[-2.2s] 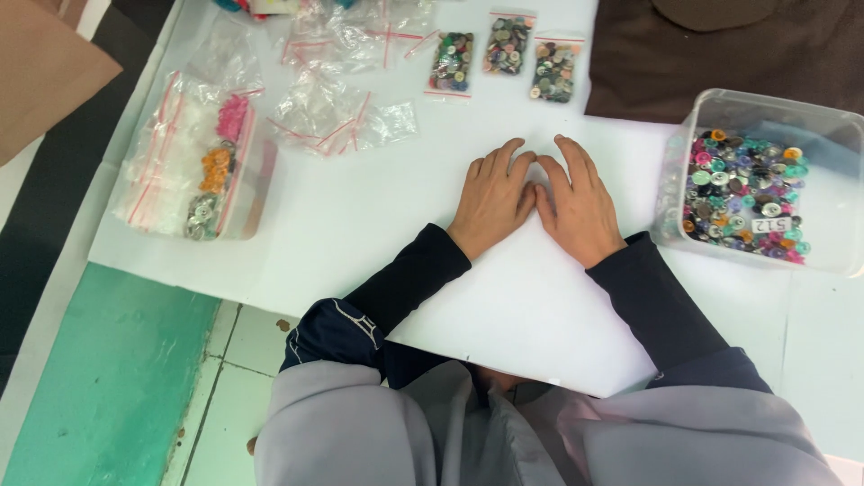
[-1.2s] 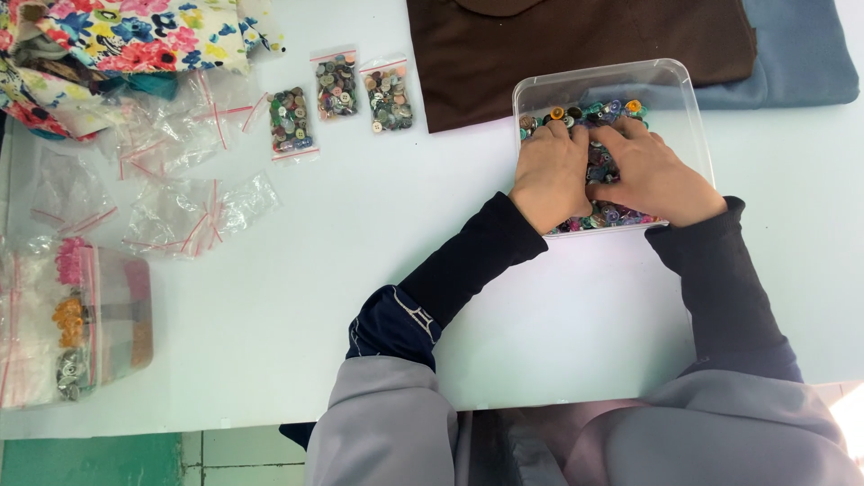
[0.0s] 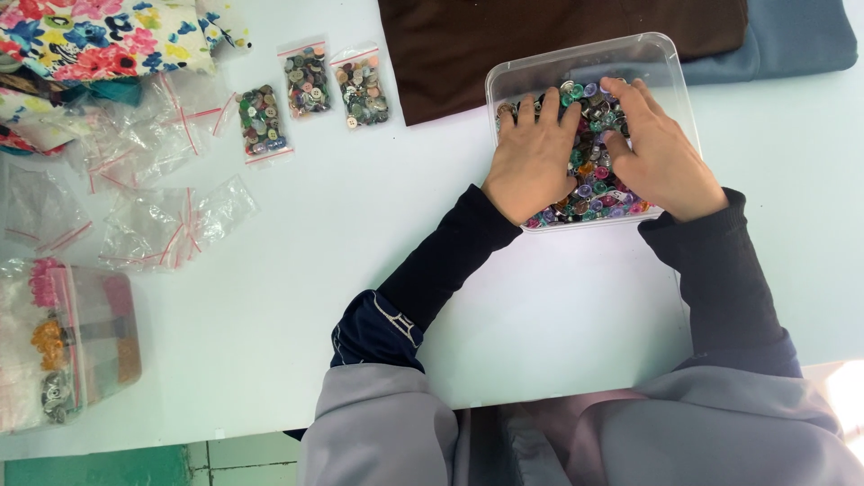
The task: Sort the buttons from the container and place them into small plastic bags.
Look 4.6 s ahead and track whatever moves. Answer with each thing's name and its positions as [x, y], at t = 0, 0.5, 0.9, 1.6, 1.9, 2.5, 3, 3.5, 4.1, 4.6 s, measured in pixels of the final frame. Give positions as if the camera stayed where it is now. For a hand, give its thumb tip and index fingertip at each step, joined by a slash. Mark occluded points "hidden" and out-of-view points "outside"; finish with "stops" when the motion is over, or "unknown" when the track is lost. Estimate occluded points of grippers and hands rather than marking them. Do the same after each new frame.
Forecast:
translucent purple button: hidden hidden hidden hidden hidden [587, 120] [563, 95] [403, 177] [392, 182] [391, 186]
translucent purple button: hidden hidden hidden hidden hidden [603, 112] [621, 94] [519, 138] [430, 176] [431, 176]
left hand: [571, 181]/[574, 104] [571, 146]/[569, 142] [569, 99]/[587, 96] [571, 136]/[576, 116] [556, 146]/[567, 143] [594, 127]/[595, 121] [568, 108]/[570, 93] [416, 182]/[417, 170] [399, 193]/[400, 176] [395, 197]/[400, 184]
right hand: [613, 136]/[603, 83] [600, 151]/[582, 132] [622, 103]/[605, 75] [594, 131]/[587, 112] [584, 165]/[581, 159] [599, 112]/[602, 110] [614, 89]/[618, 95] [432, 253]/[436, 255] [427, 183]/[418, 173] [428, 186]/[417, 171]

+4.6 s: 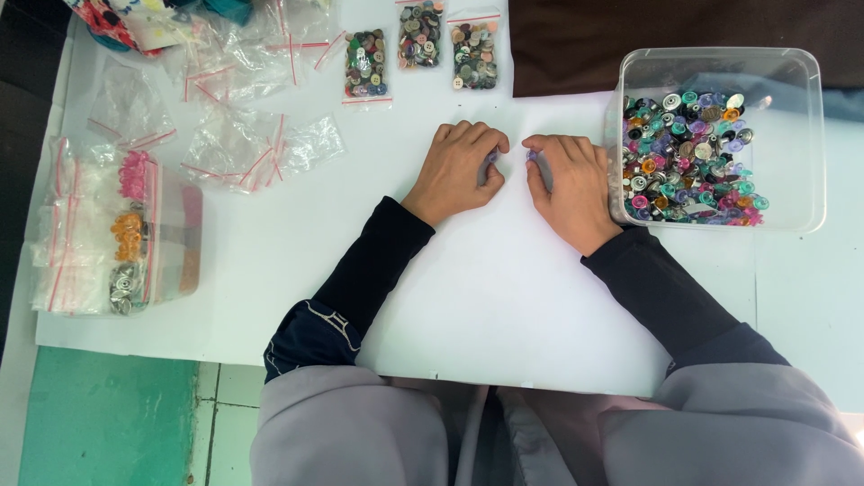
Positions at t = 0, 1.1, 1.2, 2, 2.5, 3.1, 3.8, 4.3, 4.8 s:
translucent purple button: hidden hidden hidden hidden [711, 124] [705, 116] [705, 107] [688, 101] [663, 93]
left hand: [491, 168]/[501, 155] [596, 136]/[599, 110] [655, 145]/[660, 122] [614, 145]/[633, 156] [635, 127]/[655, 117] [632, 127]/[650, 130] [656, 122]/[683, 99] [742, 91]/[728, 87] [577, 104]/[575, 99]
right hand: [532, 162]/[526, 145] [610, 135]/[603, 124] [668, 113]/[659, 82] [696, 135]/[676, 134] [710, 138]/[711, 127] [703, 119]/[717, 113] [707, 114]/[701, 118] [733, 79]/[714, 82] [668, 109]/[656, 89]

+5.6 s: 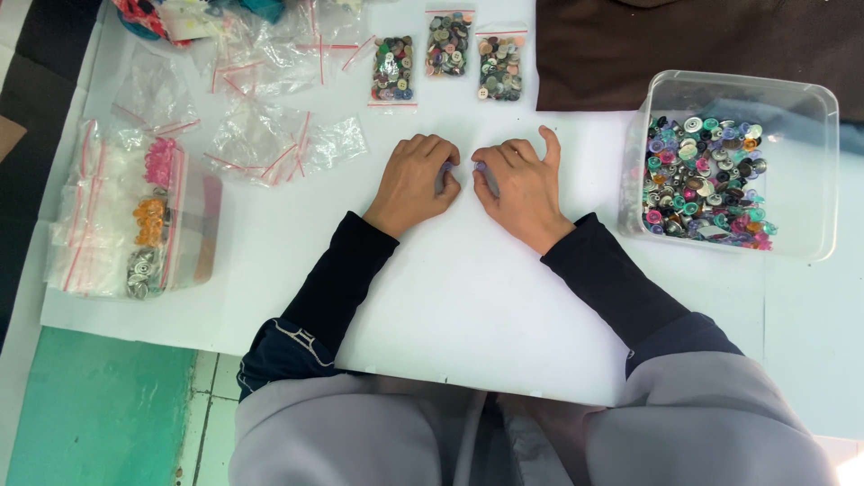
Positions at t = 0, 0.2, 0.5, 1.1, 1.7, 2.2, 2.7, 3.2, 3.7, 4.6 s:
left hand: [448, 175]/[455, 164] [448, 175]/[454, 165] [446, 174]/[453, 168] [449, 175]/[457, 164] [447, 172]/[456, 164] [445, 171]/[455, 163] [525, 150]/[534, 132] [658, 168]/[669, 137] [658, 162]/[662, 169] [644, 153]/[674, 145]
right hand: [478, 169]/[477, 161] [476, 167]/[476, 160] [473, 170]/[475, 162] [503, 170]/[515, 146] [519, 169]/[523, 149] [545, 171]/[539, 156] [599, 172]/[597, 159] [681, 193]/[709, 123] [690, 185]/[694, 155] [708, 182]/[677, 158]

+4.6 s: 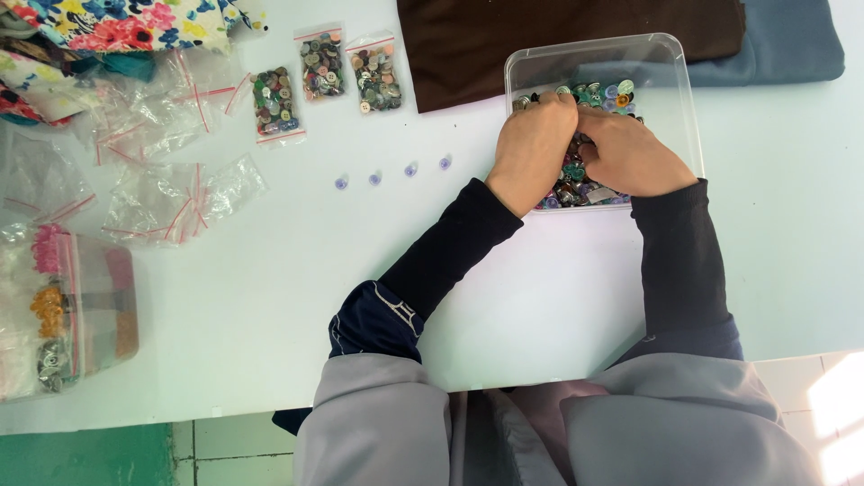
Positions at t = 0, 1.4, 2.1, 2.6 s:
translucent purple button: hidden hidden [573, 91] [425, 191]
translucent purple button: hidden hidden [595, 89] [478, 185]
left hand: [532, 131]/[555, 119] [566, 150]/[565, 148] [580, 101]/[579, 85] [435, 191]/[427, 184]
right hand: [591, 148]/[560, 130] [595, 156]/[589, 147] [599, 100]/[584, 80] [471, 185]/[484, 184]

